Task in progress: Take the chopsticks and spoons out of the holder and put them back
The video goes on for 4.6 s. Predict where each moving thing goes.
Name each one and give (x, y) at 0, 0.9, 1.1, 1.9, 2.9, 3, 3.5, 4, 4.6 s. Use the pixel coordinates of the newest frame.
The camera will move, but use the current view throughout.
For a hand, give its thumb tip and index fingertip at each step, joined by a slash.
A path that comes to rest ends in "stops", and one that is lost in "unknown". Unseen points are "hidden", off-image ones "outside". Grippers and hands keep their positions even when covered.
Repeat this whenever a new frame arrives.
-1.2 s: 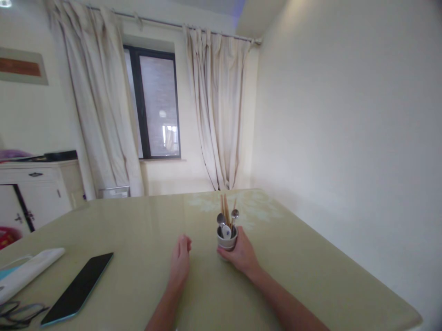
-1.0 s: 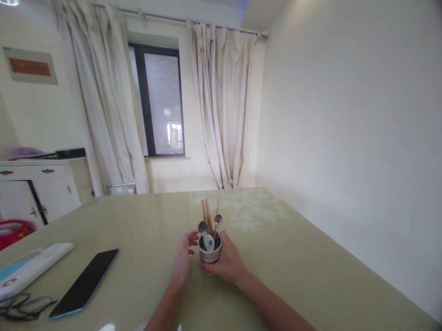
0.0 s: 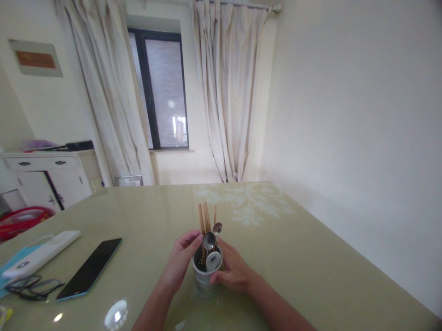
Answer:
bunch of wooden chopsticks: (205, 228) (205, 230) (204, 232) (198, 239) (178, 218) (177, 217) (175, 249) (184, 243) (190, 224)
small metal spoon: (217, 229) (217, 230) (217, 229) (208, 231) (204, 231) stops
left hand: (203, 235)/(203, 235) (208, 239)/(212, 238) (210, 242)/(214, 239) (209, 242)/(211, 241) (185, 215)/(186, 218) (185, 215)/(185, 217) (190, 237)/(184, 243) (188, 240)/(188, 233) (194, 237)/(195, 224)
right hand: (205, 284)/(201, 247) (211, 288)/(201, 254) (212, 291)/(200, 256) (211, 289)/(198, 253) (210, 284)/(201, 259) (209, 285)/(201, 257) (210, 284)/(201, 258) (217, 277)/(203, 258) (207, 289)/(204, 249)

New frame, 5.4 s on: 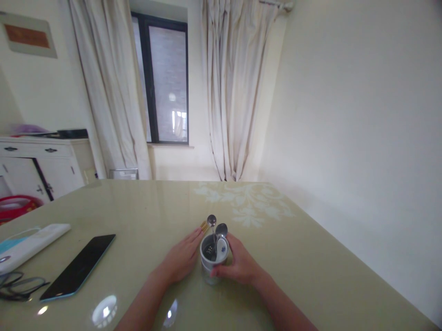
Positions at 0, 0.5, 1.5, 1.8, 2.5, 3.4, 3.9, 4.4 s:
bunch of wooden chopsticks: (204, 226) (200, 233) (191, 252) stops
large metal spoon: (221, 231) (220, 231) (205, 198) (201, 213) (199, 226) stops
small metal spoon: (211, 222) (211, 223) (211, 223) (211, 225) (224, 204) (196, 207) (191, 219) hidden
left hand: (202, 248)/(209, 233) (204, 245)/(214, 231) (187, 224)/(190, 220) (186, 228)/(187, 235) (187, 230)/(190, 232) (184, 224)/(189, 221) (178, 230)/(180, 233) (183, 234)/(186, 235)
right hand: (209, 278)/(210, 240) (227, 240)/(219, 229) (207, 201)/(209, 203) (207, 215)/(208, 209) (230, 188)/(230, 193) (200, 217)/(196, 220) unknown

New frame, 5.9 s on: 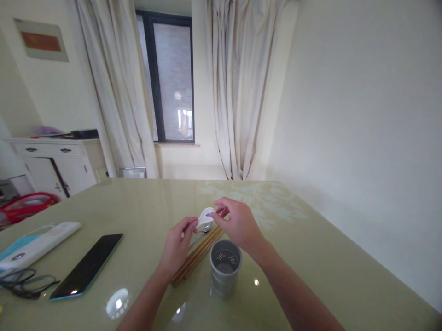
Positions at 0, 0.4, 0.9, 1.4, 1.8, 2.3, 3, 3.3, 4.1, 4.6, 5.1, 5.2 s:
gray utensil holder: (225, 268) (225, 268) (225, 268) (225, 268) (225, 268) (227, 269) (242, 245) (253, 233) (242, 246) (239, 253) (236, 266) (234, 266)
white ceramic spoon: (206, 218) (199, 220) (200, 226) stops
left hand: (196, 223)/(199, 225) (188, 224)/(193, 223) (188, 224)/(190, 223) (188, 230)/(193, 229) (188, 228)/(192, 227) (217, 263)/(221, 236) (209, 241)/(210, 243) (206, 246)/(207, 249) (203, 246)/(205, 248) (202, 246)/(203, 251) (206, 249)/(206, 255) (206, 249)/(207, 255)
right hand: (214, 212)/(213, 208) (242, 231)/(240, 238) (239, 231)/(233, 243) (240, 230)/(232, 243) (241, 230)/(232, 243) (247, 291)/(224, 237) (234, 260)/(236, 229) (244, 243)/(249, 222) (237, 267)/(235, 231) (237, 285)/(230, 239) (236, 305)/(222, 248) (234, 306)/(221, 248)

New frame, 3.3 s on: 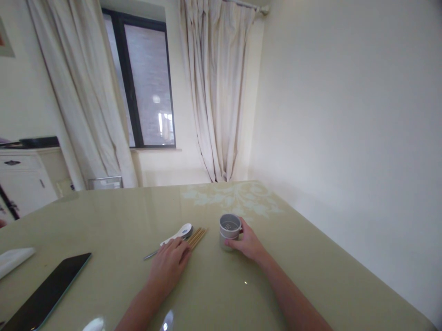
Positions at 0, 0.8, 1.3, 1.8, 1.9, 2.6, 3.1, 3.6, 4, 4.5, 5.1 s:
gray utensil holder: (230, 232) (219, 245) (216, 252) (211, 265) (209, 265) (209, 264) (220, 248) (222, 247) (213, 261) (211, 260) (207, 257)
right hand: (224, 243)/(229, 222) (217, 267)/(215, 233) (217, 283)/(210, 241) (214, 303)/(202, 250) (212, 305)/(200, 251) (215, 308)/(201, 252) (221, 278)/(215, 237) (222, 272)/(218, 235) (218, 302)/(204, 250) (215, 296)/(206, 245) (210, 291)/(206, 245)

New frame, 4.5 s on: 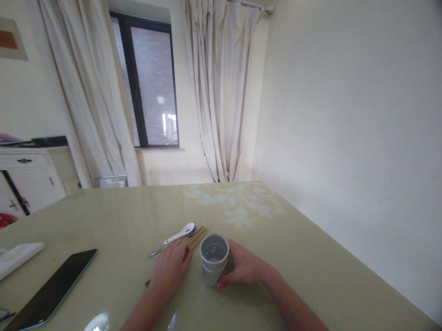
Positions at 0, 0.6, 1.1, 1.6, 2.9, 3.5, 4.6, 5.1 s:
gray utensil holder: (213, 259) (209, 256) (207, 252) (212, 264) (212, 268) stops
wooden chopstick: hidden hidden hidden hidden (247, 215) (223, 239) (217, 237) (217, 237)
wooden chopstick: hidden hidden hidden hidden hidden hidden (244, 220) (228, 236)
left hand: (188, 252)/(188, 256) (186, 251)/(186, 256) (185, 252)/(185, 255) (184, 251)/(184, 254) (188, 244)/(191, 247) (185, 250)/(187, 254) (185, 244)/(188, 246) (183, 250)/(183, 254)
right hand: (217, 295)/(208, 244) (212, 291)/(208, 244) (208, 283)/(208, 240) (219, 302)/(207, 250) (259, 210)/(253, 211) (224, 231)/(222, 240) (254, 209)/(250, 213) (231, 224)/(225, 226)

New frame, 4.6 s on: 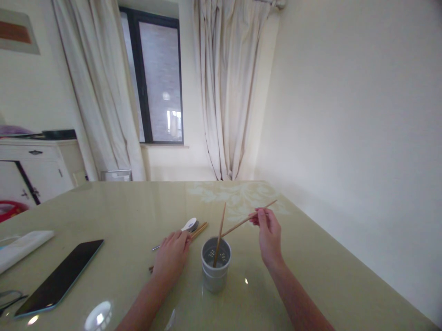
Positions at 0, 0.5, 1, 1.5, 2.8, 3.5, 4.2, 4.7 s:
wooden chopstick: (249, 219) (232, 234) (225, 232) (225, 232) hidden hidden hidden hidden
wooden chopstick: hidden hidden (214, 234) (260, 216) (224, 231) stops
wooden chopstick: hidden hidden hidden hidden (223, 232) (258, 220) (228, 233) (226, 233)
left hand: (189, 240)/(191, 242) (187, 245)/(187, 250) (204, 244)/(205, 248) (185, 240)/(186, 244) (202, 244)/(205, 248) (183, 243)/(185, 243) (189, 245)/(189, 248) (191, 246)/(191, 248)
right hand: (260, 209)/(255, 212) (236, 222)/(230, 224) (220, 232)/(217, 239) (275, 206)/(270, 209) (221, 231)/(217, 242) (272, 207)/(269, 209) (229, 228)/(225, 233) (230, 227)/(227, 233)

